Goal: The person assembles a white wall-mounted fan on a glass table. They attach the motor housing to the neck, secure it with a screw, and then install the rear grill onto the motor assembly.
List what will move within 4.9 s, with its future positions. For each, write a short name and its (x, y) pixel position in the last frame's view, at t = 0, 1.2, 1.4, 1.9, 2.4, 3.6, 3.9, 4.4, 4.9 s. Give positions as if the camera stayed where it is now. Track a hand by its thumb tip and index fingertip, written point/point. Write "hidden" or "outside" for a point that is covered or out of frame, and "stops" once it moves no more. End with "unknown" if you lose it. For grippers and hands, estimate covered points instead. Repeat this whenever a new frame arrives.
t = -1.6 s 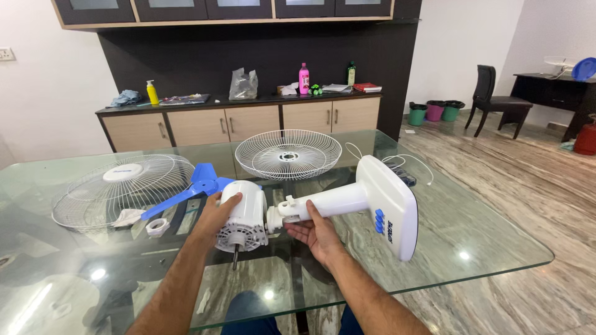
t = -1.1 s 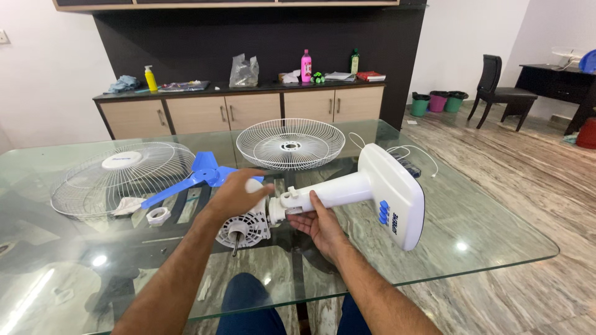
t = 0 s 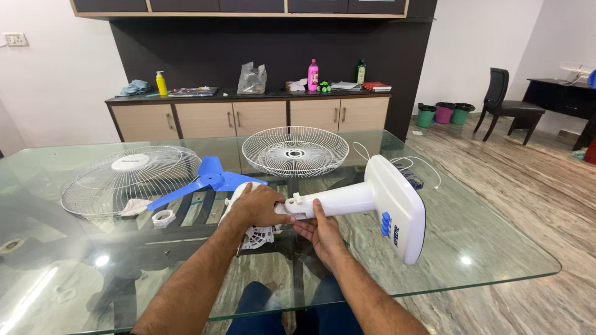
left hand: (291, 224)/(282, 202) (294, 224)/(286, 207) (295, 224)/(285, 205) (294, 226)/(285, 207) (289, 221)/(279, 206) (286, 235)/(288, 201) (282, 227)/(286, 201) (267, 232)/(259, 191) (256, 235)/(242, 194)
right hand: (319, 201)/(303, 207) (319, 204)/(306, 210) (318, 203)/(304, 208) (323, 207)/(306, 214) (298, 222)/(298, 229) (314, 224)/(304, 201) (312, 220)/(305, 194) (331, 217)/(324, 191) (328, 214)/(319, 190)

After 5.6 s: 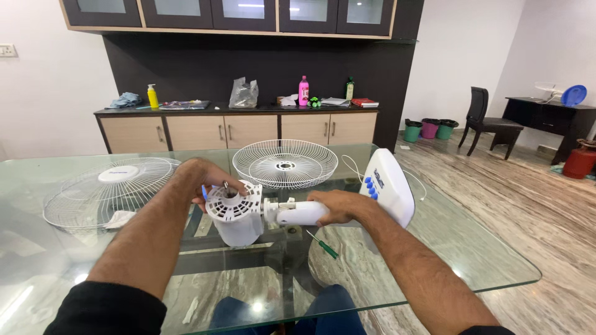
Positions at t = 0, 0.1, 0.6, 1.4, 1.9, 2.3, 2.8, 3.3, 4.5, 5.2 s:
left hand: (245, 194)/(222, 206) (244, 190)/(221, 205) (245, 195)/(228, 175) (262, 206)/(226, 167) (261, 206)/(226, 168) (263, 207)/(228, 170) (260, 208)/(224, 172) (262, 210)/(226, 173) (262, 205)/(231, 183) (242, 257)/(231, 215)
right hand: (318, 227)/(310, 205) (316, 225)/(307, 205) (307, 228)/(310, 197) (304, 224)/(310, 192) (303, 223)/(308, 193) (305, 225)/(310, 195) (297, 228)/(305, 197) (300, 229)/(307, 200) (304, 224)/(312, 195) (307, 225)/(305, 201)

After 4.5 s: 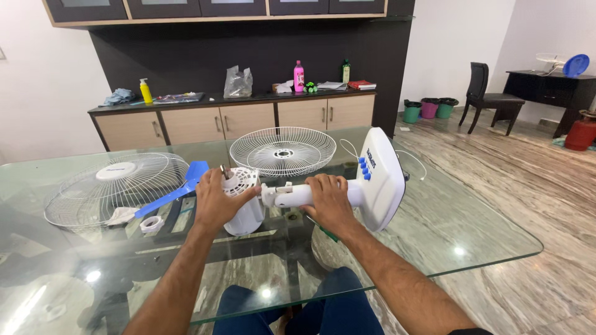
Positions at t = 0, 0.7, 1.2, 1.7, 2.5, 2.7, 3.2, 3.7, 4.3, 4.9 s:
left hand: (258, 193)/(225, 173) (241, 245)/(227, 205) (260, 207)/(248, 196) (291, 194)/(275, 196) (245, 215)/(240, 192) (233, 224)/(224, 195) (239, 191)/(228, 212) (223, 171)/(220, 182) (255, 197)/(231, 171) (262, 197)/(234, 172)
right hand: (301, 210)/(307, 181) (305, 211)/(301, 187) (290, 198)/(293, 187) (294, 220)/(297, 194) (292, 221)/(298, 195) (296, 222)/(293, 186) (301, 215)/(292, 189) (299, 202)/(297, 184) (285, 203)/(288, 188) (307, 209)/(309, 207)

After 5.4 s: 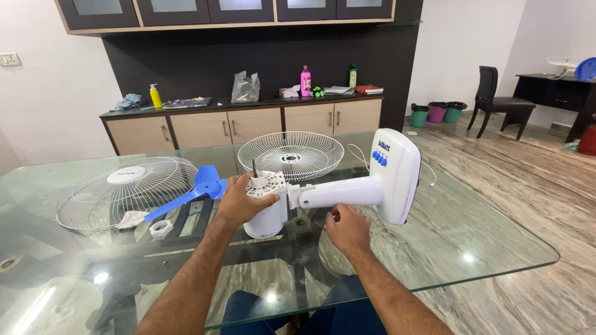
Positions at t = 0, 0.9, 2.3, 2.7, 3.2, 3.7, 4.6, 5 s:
green-handled screwdriver: (333, 215) (321, 227) (315, 222) (312, 219) hidden hidden hidden hidden
small metal screw: hidden hidden hidden hidden hidden (242, 187) (266, 199) (268, 201)
left hand: (277, 201)/(248, 175) (278, 213)/(229, 189) (254, 241)/(248, 236) (292, 237)/(286, 223) (241, 171)/(236, 169) (257, 177)/(258, 175) (269, 204)/(271, 197) (274, 204)/(277, 199)
right hand: (329, 217)/(333, 216) (316, 230)/(316, 224) (309, 227)/(310, 218) (298, 246)/(291, 233) (304, 228)/(301, 222) (314, 223)/(312, 217) (290, 220)/(291, 216) (290, 223)/(292, 217)

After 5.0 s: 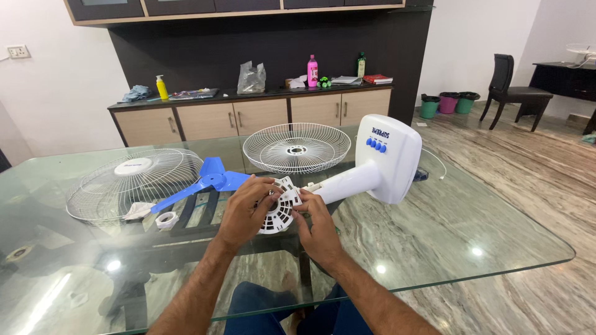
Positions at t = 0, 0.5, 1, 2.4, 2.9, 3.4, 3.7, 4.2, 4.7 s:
white fan body with motor, neck and base: (335, 188) (336, 186) (340, 190) (345, 201) stops
small metal screw: (270, 193) hidden hidden hidden hidden hidden hidden hidden (261, 209)
left hand: (276, 196)/(279, 191) (272, 189)/(275, 185) (269, 196)/(273, 189) (258, 196)/(265, 193) (260, 202)/(265, 196) (263, 207)/(269, 200) (266, 209)/(272, 202) stops
right hand: (293, 215)/(295, 209) (289, 216)/(294, 210) (287, 220)/(292, 216) (280, 229)/(284, 223) (277, 230)/(280, 226) (283, 229)/(286, 224) stops

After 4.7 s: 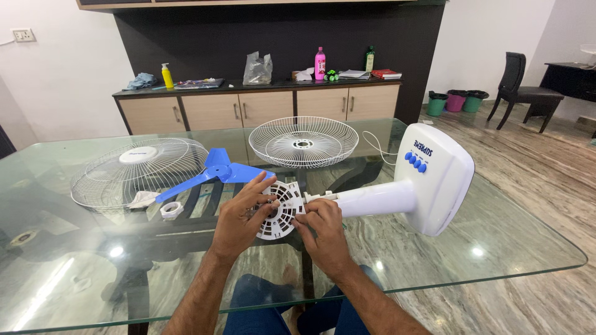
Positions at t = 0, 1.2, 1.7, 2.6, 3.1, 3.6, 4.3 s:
left hand: (275, 207)/(278, 197) (285, 202)/(285, 194) (282, 204)/(286, 197) (282, 211)/(288, 207) (280, 209)/(286, 204) stops
right hand: (293, 225)/(296, 220) (287, 255)/(290, 247) (286, 249)/(285, 238) (283, 255)/(284, 243) (282, 260)/(282, 251) (284, 259)/(287, 253) (284, 260)/(291, 255)

